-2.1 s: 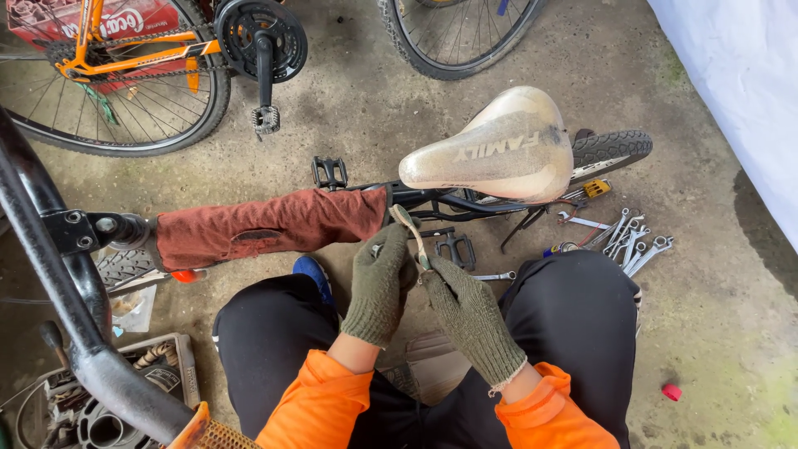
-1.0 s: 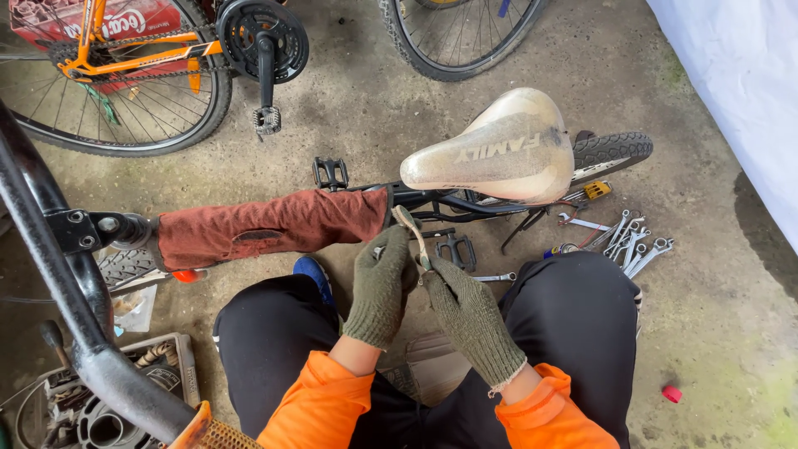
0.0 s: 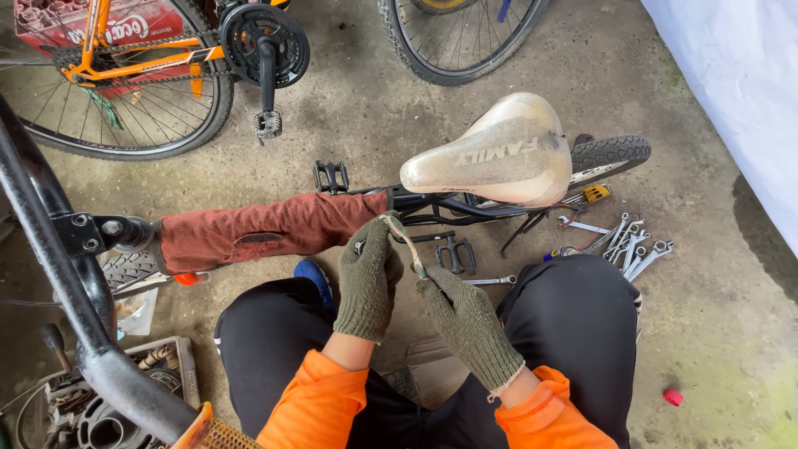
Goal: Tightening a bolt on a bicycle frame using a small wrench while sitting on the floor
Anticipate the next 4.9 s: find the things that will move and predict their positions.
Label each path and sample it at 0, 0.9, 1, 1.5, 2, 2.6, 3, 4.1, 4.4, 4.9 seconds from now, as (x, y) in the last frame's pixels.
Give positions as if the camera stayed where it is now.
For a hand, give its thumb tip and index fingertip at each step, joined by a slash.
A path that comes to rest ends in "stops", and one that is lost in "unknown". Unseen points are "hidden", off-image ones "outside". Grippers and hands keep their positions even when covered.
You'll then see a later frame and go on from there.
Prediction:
small steel bolt: (359, 247) (369, 253) (378, 256) (374, 253) (365, 249) stops
left hand: (380, 226)/(395, 230) (390, 238)/(394, 248) (399, 240)/(402, 253) (396, 238)/(403, 246) (385, 230)/(396, 234) (390, 234)/(400, 240) (389, 234)/(399, 239) (385, 235)/(394, 241) (384, 231)/(399, 229) (385, 232)/(398, 236)

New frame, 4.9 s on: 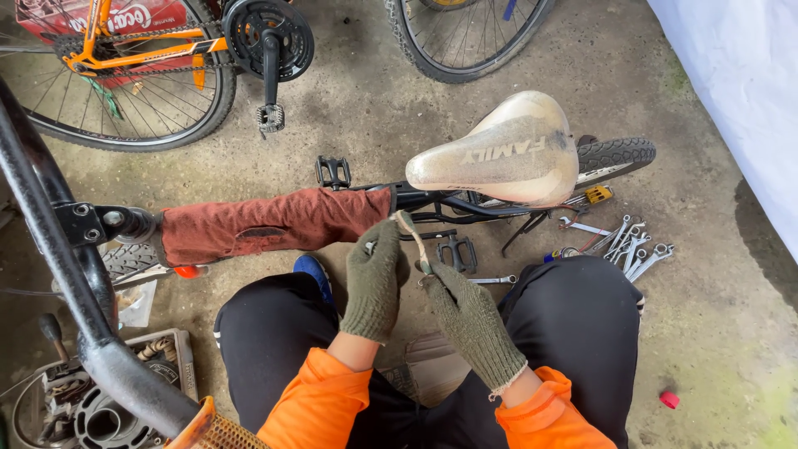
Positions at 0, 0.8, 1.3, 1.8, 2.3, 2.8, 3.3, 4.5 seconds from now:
left hand: (390, 228)/(402, 232) (394, 230)/(403, 230) (406, 236)/(416, 244) (395, 227)/(404, 235) (386, 228)/(399, 227) (405, 234)/(419, 237) (403, 233)/(415, 236) (396, 219)/(399, 235)

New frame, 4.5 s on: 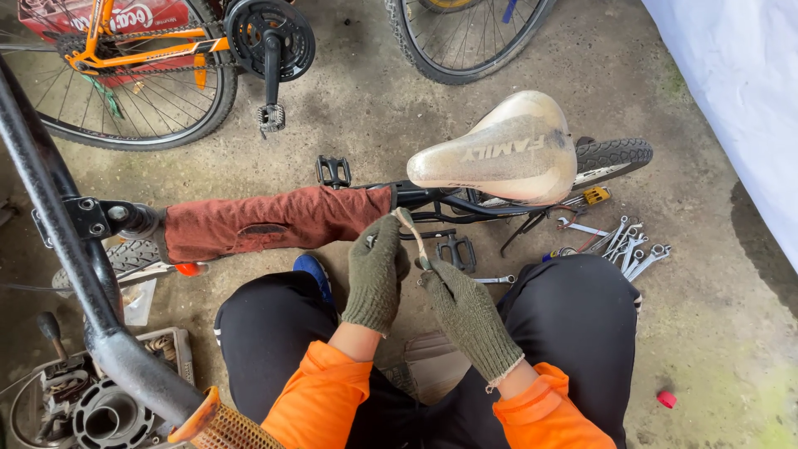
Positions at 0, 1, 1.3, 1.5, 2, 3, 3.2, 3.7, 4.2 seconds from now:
small steel bolt: (370, 241) (387, 250) (368, 241) (382, 248) (376, 245) (373, 244) (384, 247) (370, 240) (362, 240)
left hand: (397, 217)/(401, 233) (411, 227)/(417, 238) (394, 218)/(394, 242) (406, 225)/(408, 245) (402, 220)/(406, 228) (395, 221)/(402, 231) (410, 223)/(416, 229) (396, 217)/(402, 228) (384, 221)/(395, 230)

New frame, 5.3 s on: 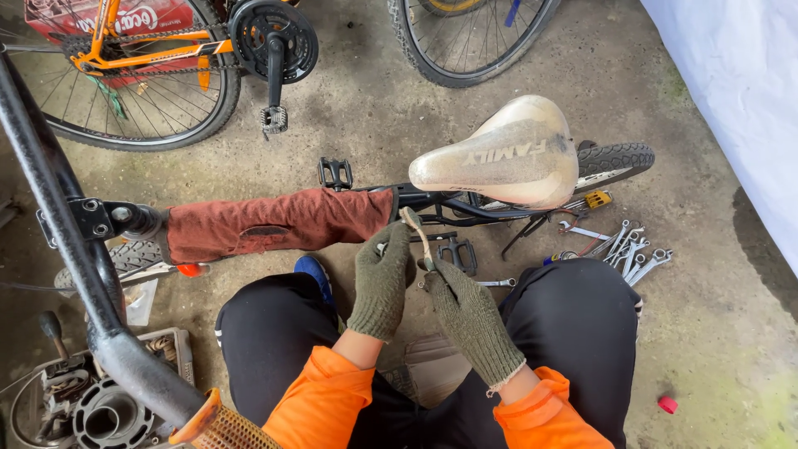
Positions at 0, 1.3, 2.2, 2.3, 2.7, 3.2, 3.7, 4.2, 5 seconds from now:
worn white and green toothbrush: (423, 237) (430, 245) (410, 252) (410, 252) (416, 246) (421, 256) (485, 238) (477, 232) (475, 229)
small steel bolt: (380, 248) hidden hidden hidden hidden (416, 264) (449, 253) stops
small silver nut: hidden hidden hidden hidden hidden hidden (415, 228) (427, 237) (433, 242)
left hand: (401, 231)/(415, 231) (412, 246)/(425, 249) (419, 253)/(431, 252) (420, 254)/(432, 252) (424, 254)/(436, 252) (424, 256)/(437, 253) (410, 230)/(418, 227) (419, 236)/(429, 242) (431, 245)/(438, 253)
right hand: (435, 284)/(430, 265) (424, 288)/(431, 259) (419, 283)/(423, 268) (419, 283)/(420, 272) (405, 294)/(423, 271) (418, 276)/(429, 255) (451, 261)/(456, 261) (455, 267)/(451, 256) (460, 264)/(461, 248)

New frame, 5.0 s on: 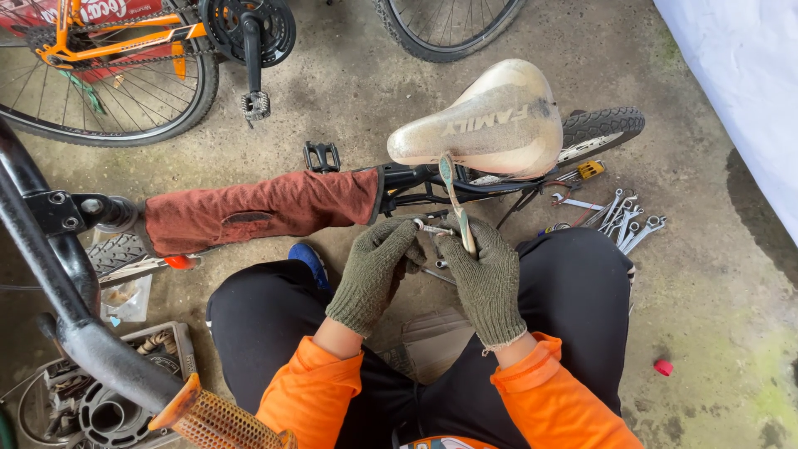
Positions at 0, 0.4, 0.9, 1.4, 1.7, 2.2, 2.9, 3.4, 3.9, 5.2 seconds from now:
worn white and green toothbrush: (456, 206) (453, 207) (445, 211) (441, 215) (438, 216) (447, 214) (438, 229) (440, 231) (438, 223) (429, 226)
left hand: (414, 224)/(422, 233) (418, 225)/(428, 232) (411, 222)/(420, 223) (413, 221)/(417, 220) (415, 220)/(424, 231) (423, 227)/(432, 223) (421, 230)/(431, 228) (424, 237)/(433, 245) (410, 223)/(419, 231) (429, 232)/(442, 266)
right hand: (443, 242)/(444, 226) (442, 242)/(446, 225) (414, 239)/(430, 234) (435, 248)/(436, 236) (434, 249)/(435, 234) (443, 250)/(440, 231) (442, 248)/(447, 227) (445, 249)/(452, 227) (452, 256)/(448, 237) (437, 254)/(447, 212)

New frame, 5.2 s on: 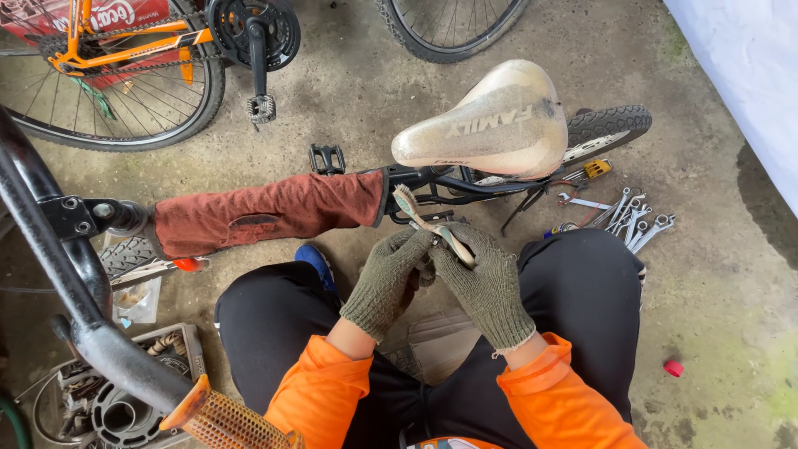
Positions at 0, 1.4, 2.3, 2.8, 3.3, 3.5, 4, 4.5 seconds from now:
worn white and green toothbrush: (433, 228) (433, 222) (404, 237) (418, 232) (429, 231) stops
small steel bolt: (435, 242) hidden (398, 268) (404, 277) (413, 290) (418, 290) (412, 294) (416, 288)
left hand: (433, 234)/(446, 268) (397, 221)/(397, 192) (379, 213)/(380, 193) (392, 219)/(392, 195) (402, 225)/(400, 198) (404, 225)/(404, 201) (392, 216)/(392, 196) (404, 216)/(402, 197)
right hand: (441, 256)/(450, 214) (437, 253)/(437, 233) (417, 273)/(405, 269) (421, 275)/(411, 276) (416, 276)/(428, 287) (417, 274)/(422, 281) (413, 278)/(417, 270) (414, 272)/(420, 273)

